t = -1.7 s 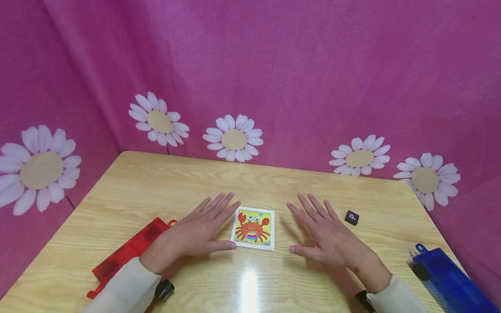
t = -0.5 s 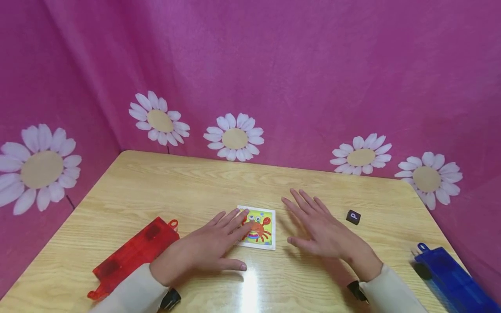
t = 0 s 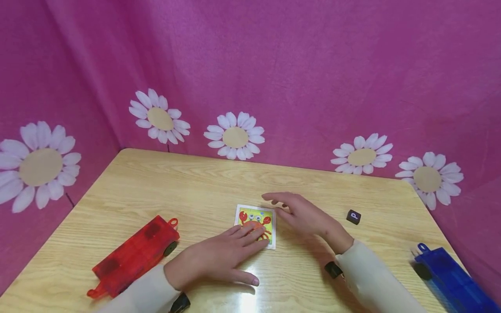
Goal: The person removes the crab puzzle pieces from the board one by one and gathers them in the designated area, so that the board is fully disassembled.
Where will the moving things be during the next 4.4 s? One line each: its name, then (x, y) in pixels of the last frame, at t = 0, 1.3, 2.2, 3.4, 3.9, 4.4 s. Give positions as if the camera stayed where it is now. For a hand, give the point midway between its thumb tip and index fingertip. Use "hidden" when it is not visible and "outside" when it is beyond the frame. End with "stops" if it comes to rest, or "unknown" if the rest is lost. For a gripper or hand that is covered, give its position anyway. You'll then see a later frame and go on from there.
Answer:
right hand: (271, 202) (254, 204) (251, 205) (247, 204) stops

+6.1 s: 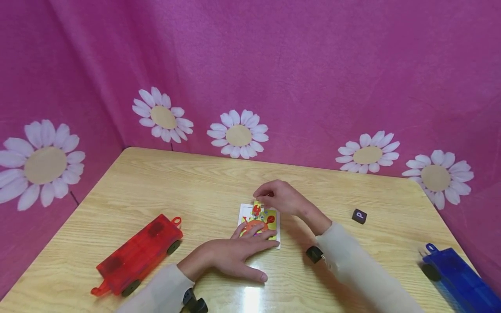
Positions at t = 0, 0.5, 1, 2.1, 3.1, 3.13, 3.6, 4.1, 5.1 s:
yellow corner puzzle piece with red crab claw: (258, 209) (289, 210) (301, 215) (303, 218) hidden hidden hidden hidden hidden
right hand: (260, 196) (290, 197) (300, 204) (297, 204) (259, 206) stops

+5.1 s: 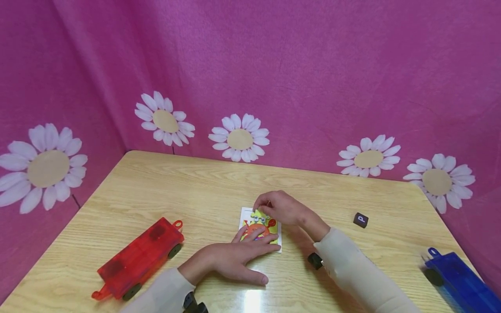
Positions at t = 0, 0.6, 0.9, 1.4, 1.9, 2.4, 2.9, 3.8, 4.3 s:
yellow puzzle piece with crab eyes: (259, 216) (264, 214) (277, 215) (309, 216) (322, 220) (325, 221) (325, 221) hidden hidden
right hand: (260, 207) (265, 205) (278, 206) (306, 208) (318, 211) (320, 211) (319, 209) (278, 208) (270, 215)

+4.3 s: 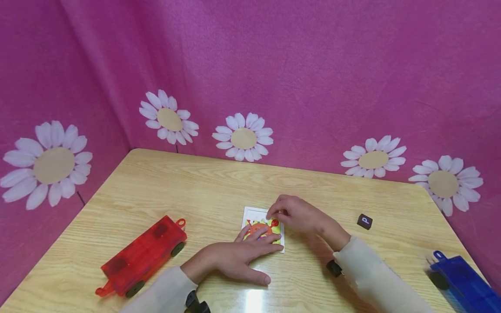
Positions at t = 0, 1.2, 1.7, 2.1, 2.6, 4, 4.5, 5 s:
yellow corner puzzle piece with claw and blue bubble: (275, 223) (275, 220) (275, 219) (280, 217) (309, 218) (349, 225) stops
right hand: (274, 215) (275, 212) (275, 210) (279, 208) (307, 207) (341, 213) (323, 207) (280, 213)

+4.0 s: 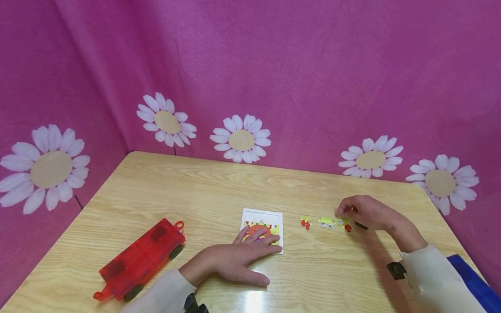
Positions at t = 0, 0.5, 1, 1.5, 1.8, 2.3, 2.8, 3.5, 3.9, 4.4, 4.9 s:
yellow edge puzzle piece with crab legs: hidden hidden (249, 230) (249, 230) (249, 230) (249, 230) (249, 230) (249, 228) (252, 225) (293, 231) (309, 245)
right hand: (340, 214) (321, 208) (278, 214) (256, 219) (257, 220) (260, 220) (260, 220) (254, 219) (256, 216) (293, 221) (310, 236)

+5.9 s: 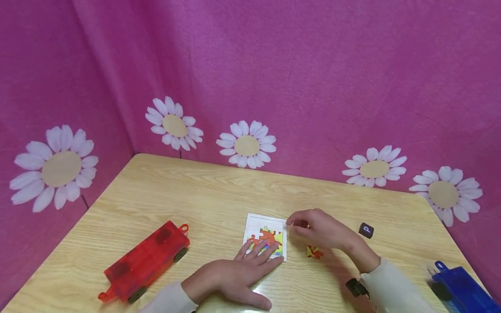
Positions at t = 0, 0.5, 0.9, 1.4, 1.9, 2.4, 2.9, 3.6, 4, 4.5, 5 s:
orange puzzle piece with crab body: (267, 236) (267, 236) (267, 236) (267, 236) (266, 235) (266, 235) (270, 227) (312, 234) (331, 249) (336, 253) (336, 253)
right hand: (292, 225) (272, 225) (271, 226) (272, 224) (269, 222) (268, 221) (273, 213) (312, 221) (329, 232) stops

